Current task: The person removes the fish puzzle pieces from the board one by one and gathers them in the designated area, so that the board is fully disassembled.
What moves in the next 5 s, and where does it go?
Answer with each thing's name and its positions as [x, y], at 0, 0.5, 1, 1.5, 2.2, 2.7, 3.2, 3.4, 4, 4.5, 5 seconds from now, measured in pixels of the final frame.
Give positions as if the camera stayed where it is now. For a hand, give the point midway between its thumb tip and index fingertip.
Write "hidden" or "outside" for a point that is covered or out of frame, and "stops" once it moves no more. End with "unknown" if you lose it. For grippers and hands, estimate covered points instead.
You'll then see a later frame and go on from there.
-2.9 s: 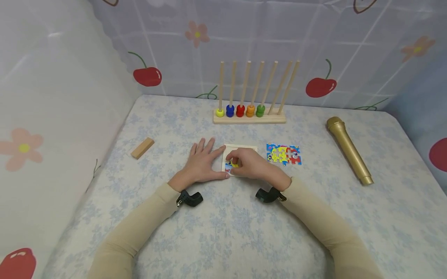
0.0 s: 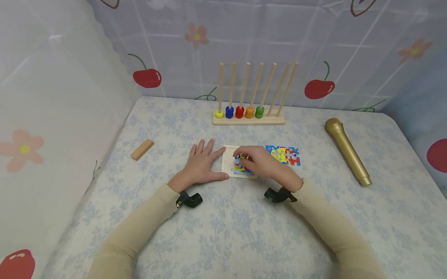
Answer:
blue and yellow corner puzzle piece: [239, 161] [271, 161] [274, 166] [271, 168] [271, 168] [271, 168] [271, 168] [271, 168] [271, 168] hidden hidden
right hand: [239, 159] [271, 160] [277, 165] [275, 167] [273, 171] [273, 170] [273, 169] [273, 169] [273, 169] [265, 166] [241, 166]

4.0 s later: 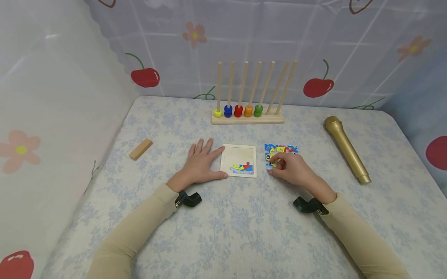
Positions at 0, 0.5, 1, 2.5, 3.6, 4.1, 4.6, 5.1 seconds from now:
yellow and blue edge puzzle piece: [237, 168] [237, 168] [237, 168] [238, 168] [237, 166] [265, 160] [283, 165] [283, 167]
right hand: [272, 169] [264, 166] [240, 166] [239, 169] [240, 167] [267, 159] [285, 166] [286, 168]

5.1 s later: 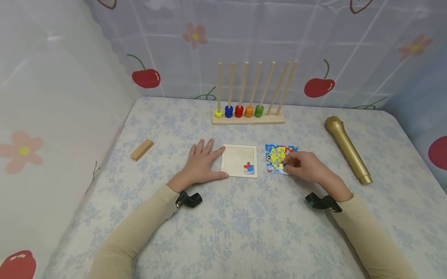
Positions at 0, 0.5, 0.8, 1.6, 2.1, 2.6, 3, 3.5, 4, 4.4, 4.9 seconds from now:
red and blue corner puzzle piece: [249, 168] [249, 168] [249, 168] [249, 168] [249, 168] [249, 167] [249, 166] [257, 162] [284, 159] [296, 167] [297, 168]
right hand: [287, 168] [287, 168] [287, 168] [281, 165] [250, 167] [248, 171] [249, 171] [255, 164] [282, 162] [295, 165] [299, 165]

